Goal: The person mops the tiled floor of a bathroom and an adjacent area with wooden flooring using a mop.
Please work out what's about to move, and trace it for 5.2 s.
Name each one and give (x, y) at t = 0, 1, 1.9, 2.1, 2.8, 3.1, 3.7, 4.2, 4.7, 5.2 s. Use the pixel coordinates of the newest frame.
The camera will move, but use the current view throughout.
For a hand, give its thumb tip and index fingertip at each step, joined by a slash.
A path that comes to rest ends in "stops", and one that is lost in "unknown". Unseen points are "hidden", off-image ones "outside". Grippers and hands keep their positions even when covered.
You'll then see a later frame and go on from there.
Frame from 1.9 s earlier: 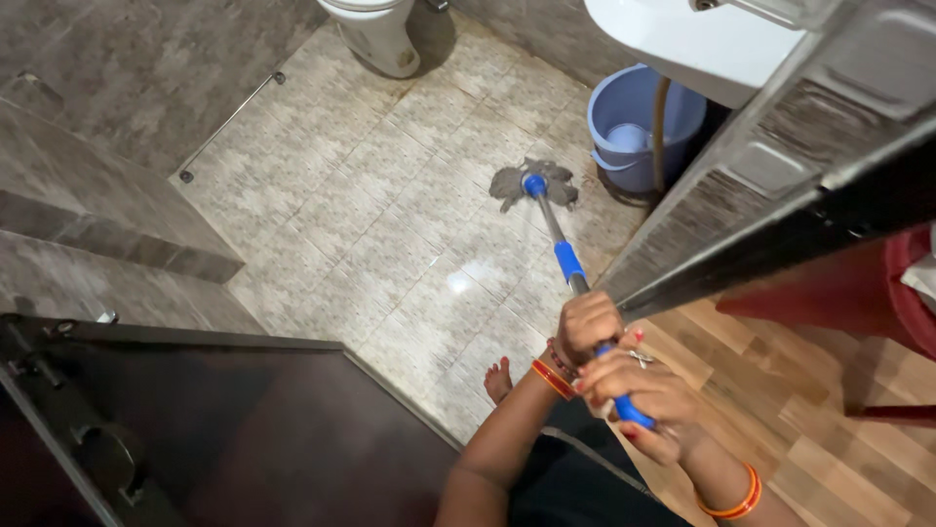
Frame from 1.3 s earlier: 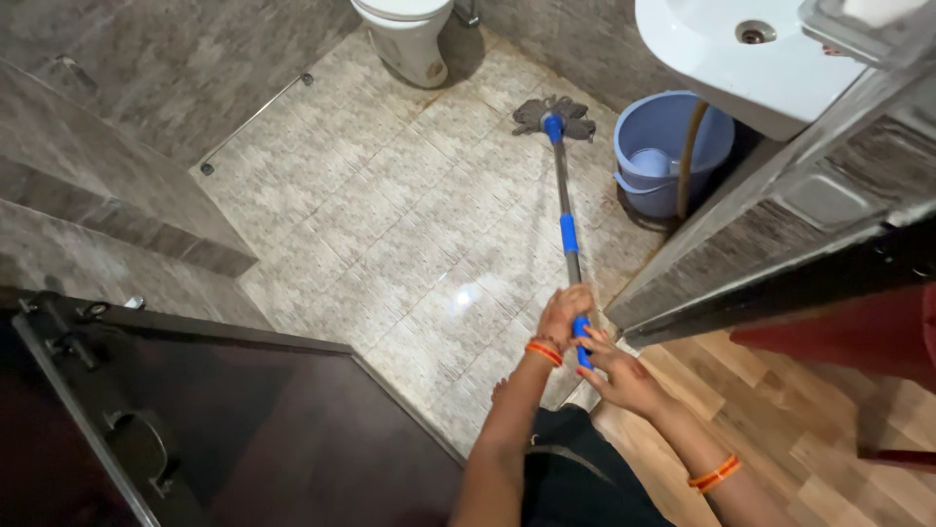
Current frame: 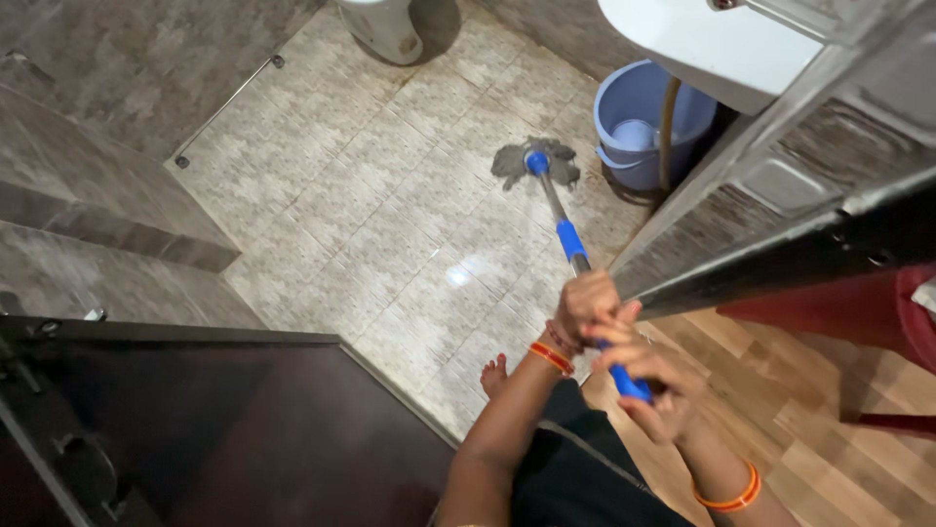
grey string mop with blue and steel handle: (570, 240) (628, 347) (556, 255) (547, 220) (608, 317) (658, 409) (582, 256) (568, 202) (636, 318) (672, 369)
left hand: (639, 303)/(607, 312) (687, 441)/(682, 420) (624, 334)/(596, 339) (596, 290)/(576, 292) (661, 407)/(654, 376) (742, 489)/(728, 472) (648, 330)/(621, 336) (589, 297)/(598, 264) (686, 420)/(679, 401) (765, 455)/(730, 455)
right hand: (620, 396)/(623, 379) (714, 517)/(671, 483) (584, 397)/(555, 396) (565, 337)/(543, 310) (653, 467)/(632, 448) outside (618, 417)/(600, 405) (580, 331)/(573, 313) (688, 491)/(677, 473) outside

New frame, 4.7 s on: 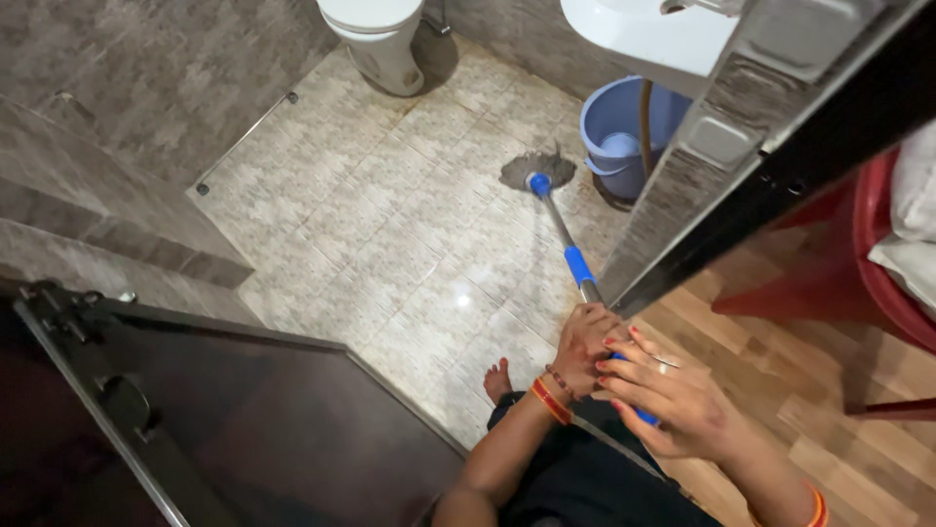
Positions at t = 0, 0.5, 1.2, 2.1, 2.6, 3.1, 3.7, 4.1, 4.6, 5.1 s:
grey string mop with blue and steel handle: (578, 265) (597, 292) (540, 186) (594, 336) (536, 268) (524, 213) (582, 303) (575, 307) (535, 216) (556, 232)
left hand: (634, 362)/(626, 345) (687, 368)/(658, 373) (568, 261)/(568, 250) (687, 411)/(654, 416) (589, 337)/(568, 344) (543, 284)/(547, 274) (650, 366)/(630, 368) (648, 372)/(615, 380) (575, 273)/(559, 279) (579, 298)/(590, 284)
right hand: (621, 405)/(608, 386) (648, 464)/(656, 461) (556, 297)/(538, 281) outside (556, 426)/(547, 419) (525, 336)/(514, 322) (639, 449)/(616, 441) (621, 484)/(598, 476) (543, 341)/(529, 332) (581, 363)/(561, 324)

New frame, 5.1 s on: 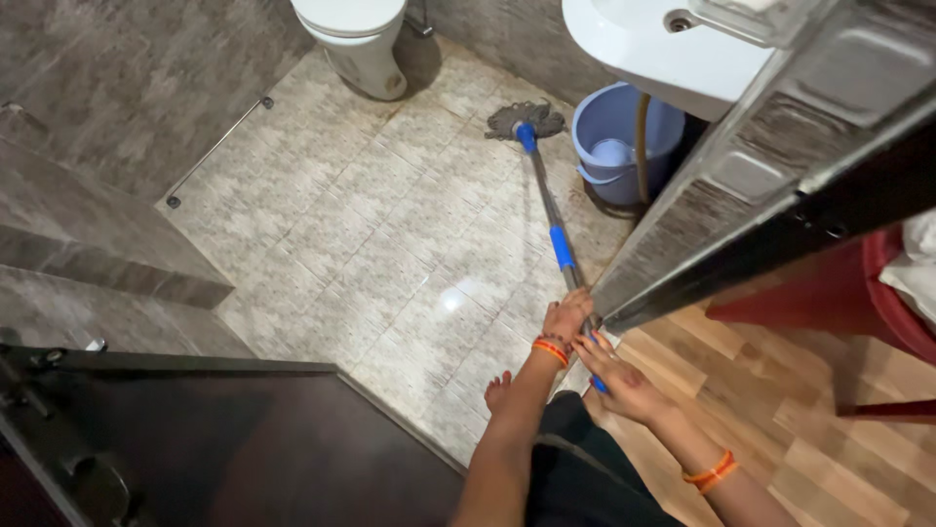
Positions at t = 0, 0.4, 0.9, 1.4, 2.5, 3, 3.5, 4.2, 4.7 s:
grey string mop with blue and steel handle: (562, 247) (608, 329) (613, 344) (550, 238) (640, 403) (572, 308) (538, 234) (646, 392) (631, 357)
left hand: (587, 314)/(598, 298) (679, 387)/(658, 391) (691, 411)/(660, 416) (586, 291)/(576, 296) (734, 491)/(705, 487) (637, 403)/(620, 398) (564, 312)/(555, 305) (725, 465)/(707, 465) (721, 444)/(685, 445)
right hand: (597, 386)/(574, 346) (675, 506)/(650, 471) outside (560, 364)/(560, 362) outside (600, 498)/(580, 493) (550, 364)/(522, 347) outside outside

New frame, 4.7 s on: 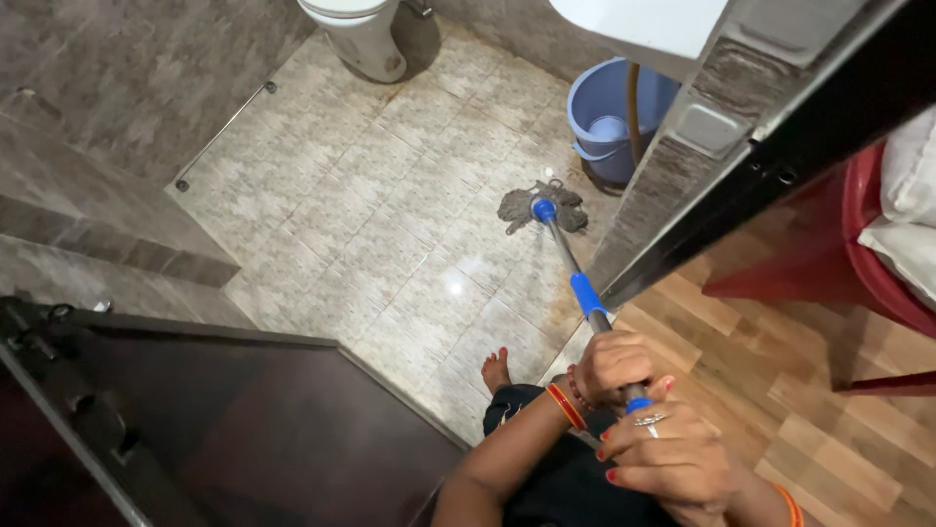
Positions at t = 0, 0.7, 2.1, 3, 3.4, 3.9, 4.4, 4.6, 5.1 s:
grey string mop with blue and steel handle: (586, 294) (539, 198) (518, 186) (584, 293) (660, 402) (547, 307) (497, 230) (518, 260) (682, 483)
left hand: (671, 378)/(638, 380) (564, 278)/(567, 264) (565, 245)/(550, 250) (639, 359)/(634, 349) (747, 436)/(722, 446) (623, 345)/(606, 356) (541, 286)/(543, 271) (562, 331)/(564, 305) (757, 498)/(744, 498)
right hand: (648, 487)/(622, 478) (557, 335)/(534, 328) (536, 312)/(526, 315) (683, 473)/(630, 469) outside (643, 480)/(627, 481) (568, 352)/(537, 347) (599, 393)/(567, 393) outside

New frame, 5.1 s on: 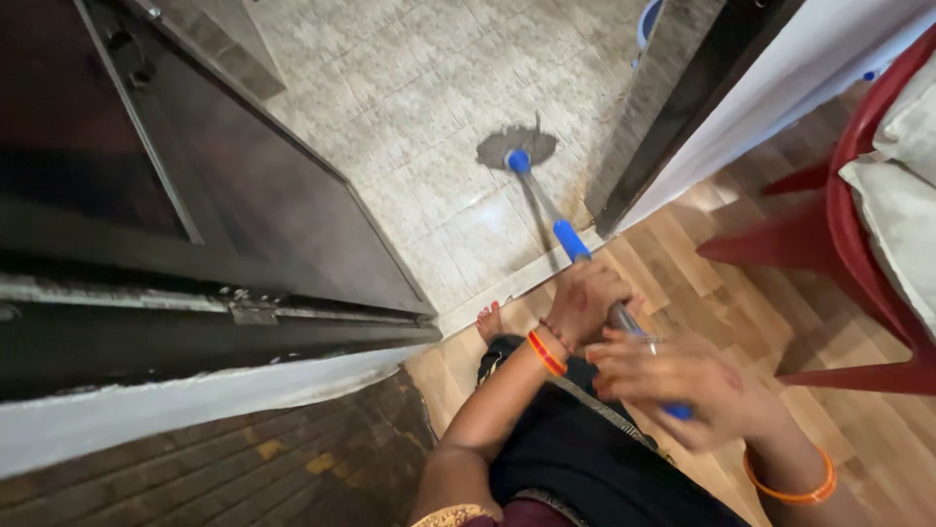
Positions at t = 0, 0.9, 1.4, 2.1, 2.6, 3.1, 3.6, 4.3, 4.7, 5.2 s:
grey string mop with blue and steel handle: (570, 242) (506, 107) (536, 164) (546, 183) (502, 123) (530, 167) (569, 235) (502, 127) (487, 128) (522, 216)
left hand: (633, 303)/(623, 302) (552, 174)/(540, 172) (577, 247)/(573, 223) (626, 260)/(592, 272) (530, 201)/(529, 194) (575, 247)/(572, 237) (662, 306)/(633, 309) (545, 192)/(540, 189) (511, 199)/(515, 191) (590, 272)/(585, 265)
right hand: (639, 404)/(611, 397) (517, 211)/(501, 207) (566, 299)/(548, 284) (602, 355)/(576, 340) (513, 250)/(504, 228) (554, 295)/(550, 285) (669, 415)/(627, 396) (513, 233)/(510, 231) (495, 257)/(493, 247) (581, 370)/(571, 354)

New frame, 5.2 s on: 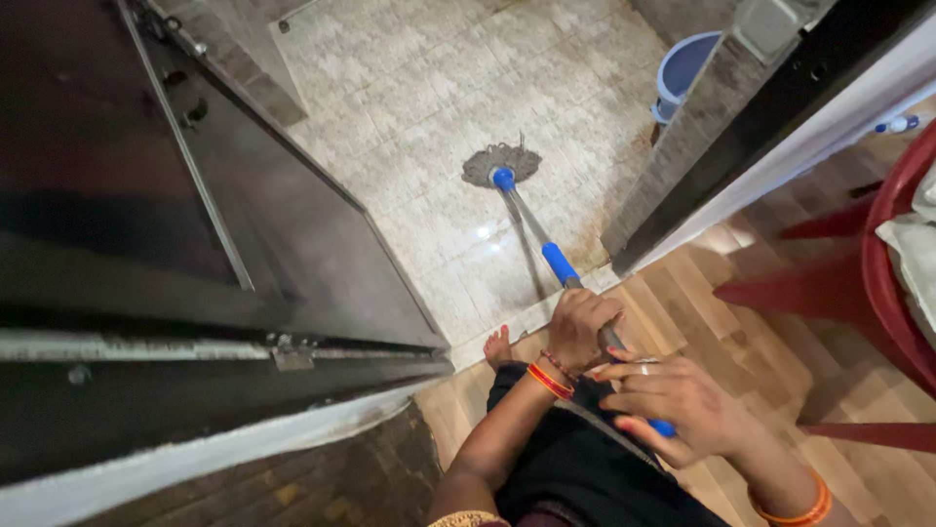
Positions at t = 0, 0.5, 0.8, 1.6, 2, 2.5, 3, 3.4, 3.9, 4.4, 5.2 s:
grey string mop with blue and steel handle: (559, 263) (546, 250) (513, 188) (588, 243) (649, 281) (615, 185) (611, 197) (651, 257) (653, 265) (599, 181) (643, 278)
left hand: (623, 320)/(618, 313) (608, 301)/(599, 306) (562, 238)/(554, 244) (643, 301)/(642, 294) (710, 358)/(691, 358) (647, 256)/(633, 253) (609, 267)/(628, 255) (679, 333)/(673, 322) (715, 347)/(687, 350) (622, 249)/(611, 247) (681, 360)/(659, 355)
right hand: (622, 425)/(612, 407) (616, 418)/(590, 406) (549, 308)/(534, 300) (628, 388)/(615, 377) (681, 469)/(663, 445) (615, 296)/(600, 284) (596, 325)/(593, 315) (688, 416)/(666, 382) (711, 458)/(668, 432) (589, 302)/(567, 282) (673, 446)/(642, 428)

